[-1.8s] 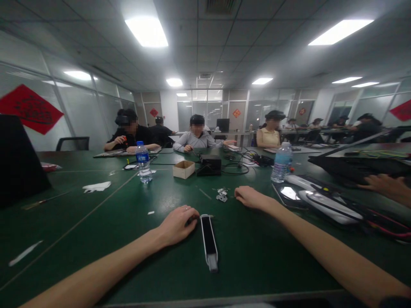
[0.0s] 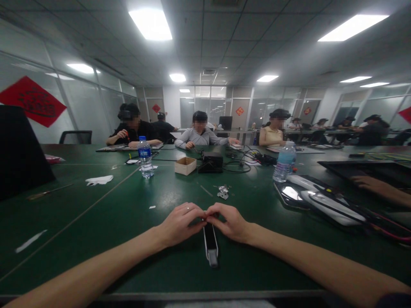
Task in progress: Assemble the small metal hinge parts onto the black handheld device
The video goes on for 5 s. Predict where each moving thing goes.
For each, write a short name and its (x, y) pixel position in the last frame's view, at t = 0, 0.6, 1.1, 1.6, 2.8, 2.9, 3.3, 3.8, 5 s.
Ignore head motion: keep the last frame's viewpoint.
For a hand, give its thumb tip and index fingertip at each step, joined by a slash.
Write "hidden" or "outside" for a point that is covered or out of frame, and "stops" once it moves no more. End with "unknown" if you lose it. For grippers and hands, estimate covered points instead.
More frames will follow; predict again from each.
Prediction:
left hand: (203, 222)/(205, 218) (193, 213)/(195, 211) (195, 217)/(197, 215) (197, 216)/(199, 214) (198, 219)/(200, 213) (198, 220)/(200, 213) (198, 219)/(200, 213) (198, 220)/(200, 213) (197, 213)/(200, 213)
right hand: (208, 220)/(205, 218) (218, 209)/(219, 212) (218, 214)/(217, 216) (218, 213)/(218, 217) (235, 192)/(228, 185) (232, 192)/(227, 187) (233, 192)/(232, 192) (233, 187)/(233, 190) (211, 210)/(210, 212)

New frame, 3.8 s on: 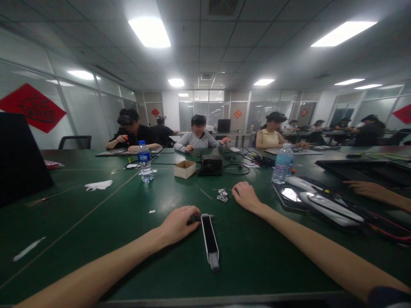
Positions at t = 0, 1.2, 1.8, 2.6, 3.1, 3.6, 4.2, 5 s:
right hand: (233, 190)/(233, 193) (210, 214)/(209, 216) (216, 216)/(216, 218) (216, 216)/(215, 219) (229, 196)/(228, 195) (231, 197)/(232, 198) stops

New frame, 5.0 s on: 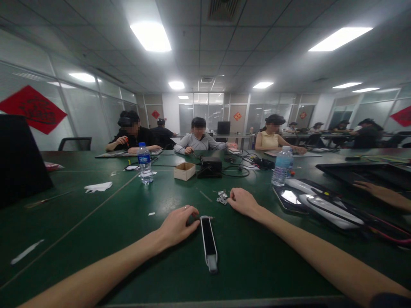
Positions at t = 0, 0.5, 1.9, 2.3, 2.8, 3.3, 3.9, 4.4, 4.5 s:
left hand: (197, 222)/(198, 217) (202, 226)/(204, 226) (195, 221)/(198, 220) stops
right hand: (230, 198)/(232, 200) (209, 227)/(208, 229) (216, 218)/(215, 221) (215, 218)/(215, 221) (215, 218)/(214, 221) (214, 218)/(214, 221) (222, 197)/(222, 190) (222, 204)/(220, 199) (222, 205)/(220, 200)

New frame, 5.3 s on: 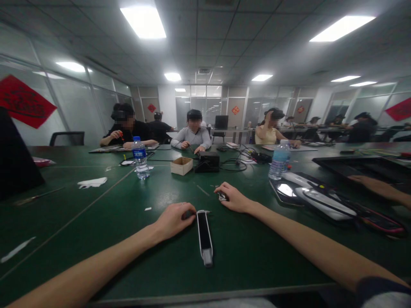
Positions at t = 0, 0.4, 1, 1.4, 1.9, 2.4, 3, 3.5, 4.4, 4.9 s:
small silver metal hinge plate: (222, 197) (229, 187) hidden hidden hidden hidden hidden hidden (236, 189) (236, 189)
small silver metal hinge plate: (221, 193) (228, 185) hidden hidden hidden hidden hidden hidden (236, 185) (236, 185)
left hand: (193, 217)/(196, 215) (193, 217)/(195, 215) (193, 217)/(196, 215) (193, 217)/(196, 215) (193, 217)/(196, 215) (193, 217)/(196, 215) (194, 217)/(195, 214) (194, 217)/(194, 210) (198, 224)/(200, 223) (189, 217)/(190, 215)
right hand: (223, 200)/(214, 193) (228, 188)/(224, 182) (234, 183)/(234, 183) (234, 183)/(235, 185) (227, 188)/(223, 185) (226, 190)/(225, 189) (227, 192)/(228, 193) (223, 195)/(224, 196) (200, 222)/(203, 218) (210, 208)/(211, 212)

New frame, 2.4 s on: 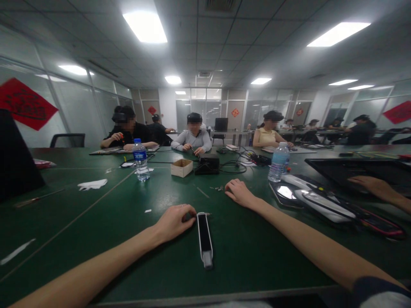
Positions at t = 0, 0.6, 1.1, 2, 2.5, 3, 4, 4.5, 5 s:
left hand: (193, 219)/(196, 217) (194, 219)/(195, 216) (194, 219)/(194, 211) (198, 226)/(200, 224) (189, 219)/(190, 217) (190, 219)/(192, 217) stops
right hand: (226, 192)/(225, 191) (226, 193)/(228, 195) (223, 197)/(224, 198) (200, 224)/(203, 220) (210, 210)/(211, 214) (212, 215)/(211, 217) (211, 215)/(210, 217) (221, 194)/(218, 196) (225, 191)/(221, 186)

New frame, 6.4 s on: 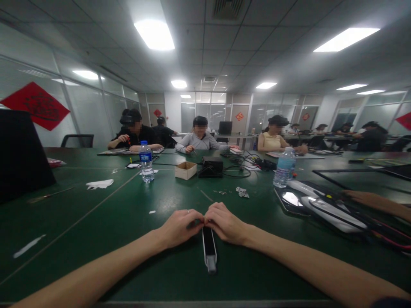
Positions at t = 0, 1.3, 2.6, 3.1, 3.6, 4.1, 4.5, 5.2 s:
small silver metal hinge plate: (243, 194) (243, 194) (243, 194) (243, 194) (243, 194) (239, 187) (238, 185) (212, 190)
left hand: (200, 225)/(202, 223) (194, 221)/(198, 220) (196, 221)/(200, 216) (196, 223)/(198, 218) (196, 221)/(198, 219) (195, 221)/(197, 219) (195, 221)/(197, 219) (197, 218)/(200, 211)
right hand: (206, 224)/(205, 225) (214, 218)/(215, 220) (214, 219)/(215, 221) (217, 205)/(217, 206) (239, 191)/(242, 190) (240, 190)/(241, 189) (241, 189)/(239, 187) (221, 200)/(217, 201)

